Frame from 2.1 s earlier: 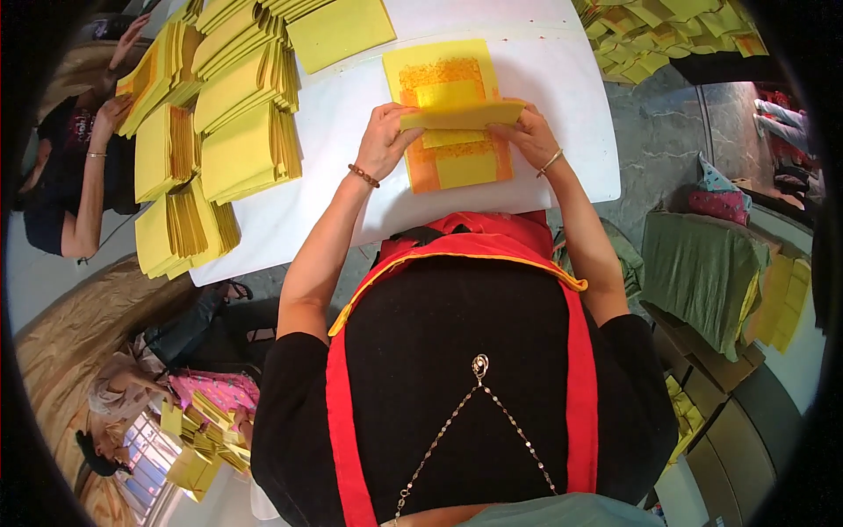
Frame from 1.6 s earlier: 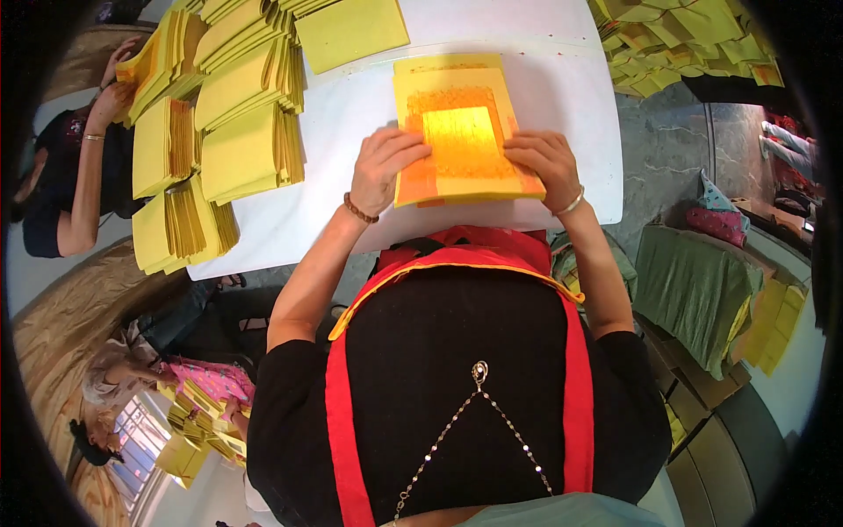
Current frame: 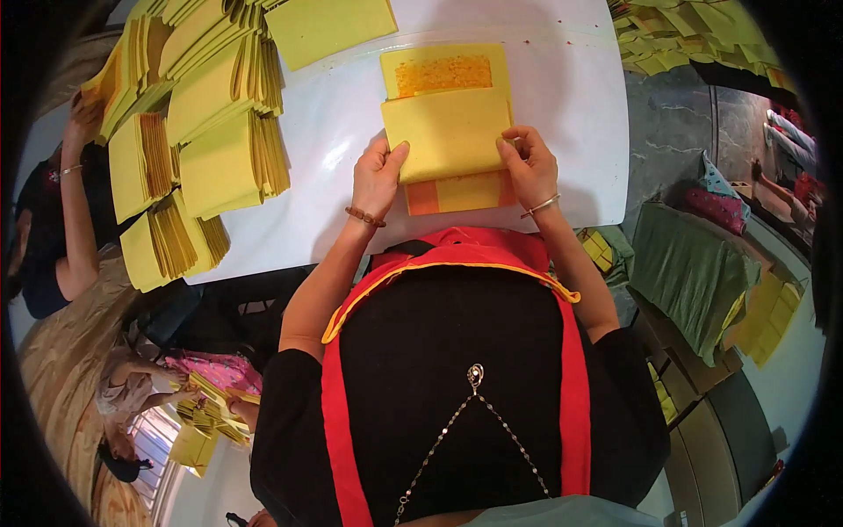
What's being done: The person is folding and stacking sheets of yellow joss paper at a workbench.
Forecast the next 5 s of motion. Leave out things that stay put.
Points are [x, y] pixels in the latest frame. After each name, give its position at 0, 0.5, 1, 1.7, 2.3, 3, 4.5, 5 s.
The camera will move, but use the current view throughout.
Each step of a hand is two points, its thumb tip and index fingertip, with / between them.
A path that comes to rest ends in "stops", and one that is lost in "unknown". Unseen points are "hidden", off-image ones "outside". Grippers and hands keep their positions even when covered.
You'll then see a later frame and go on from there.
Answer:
left hand: [402, 144]/[408, 147] [404, 142]/[406, 143] [405, 141]/[394, 139] [413, 161]/[379, 129] [475, 156]/[475, 121] [436, 140]/[434, 108] unknown
right hand: [501, 143]/[506, 137] [488, 145]/[501, 137] [488, 147]/[502, 144] [485, 147]/[499, 140] [486, 145]/[498, 141] [434, 186]/[440, 135] [445, 163]/[454, 124] unknown

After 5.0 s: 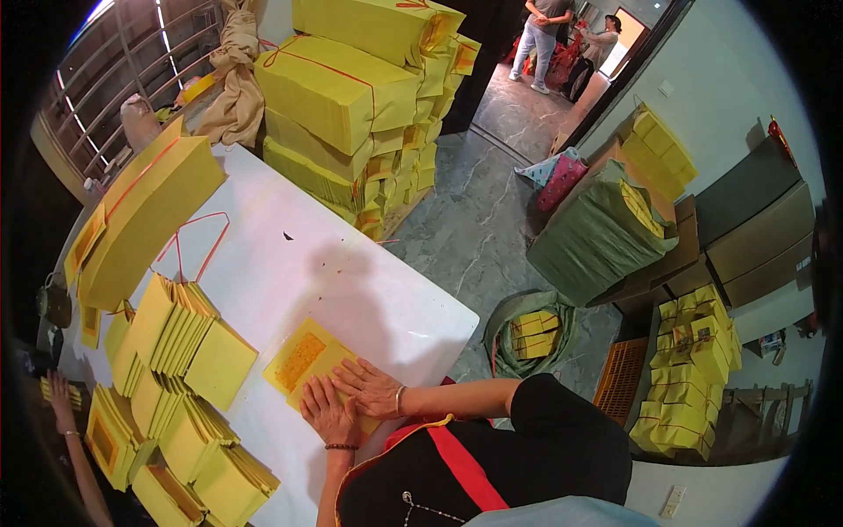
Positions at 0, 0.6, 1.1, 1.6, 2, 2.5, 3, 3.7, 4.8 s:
yellow joss paper sheet with gold foil: [331, 381] [330, 379] [328, 380] [329, 378] [328, 384] [329, 386] [325, 389] [238, 377] [219, 365]

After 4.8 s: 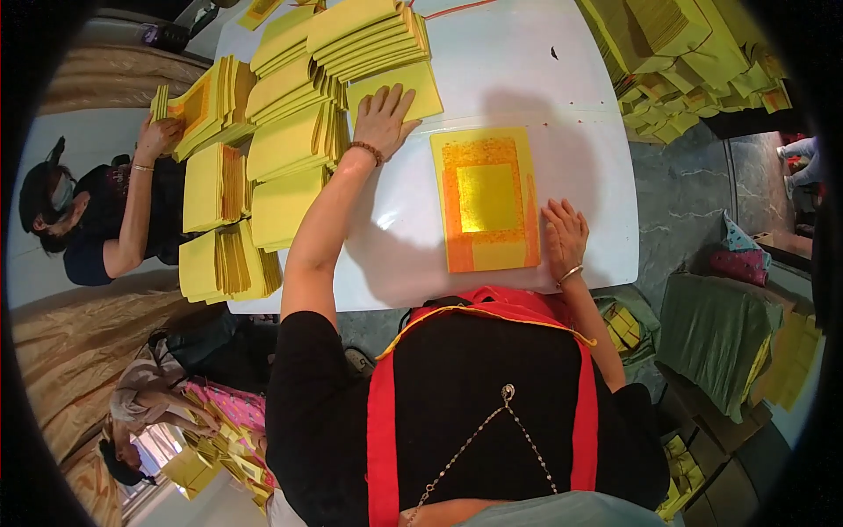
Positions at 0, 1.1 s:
left hand: [416, 122]/[410, 91] [490, 272]/[502, 251]

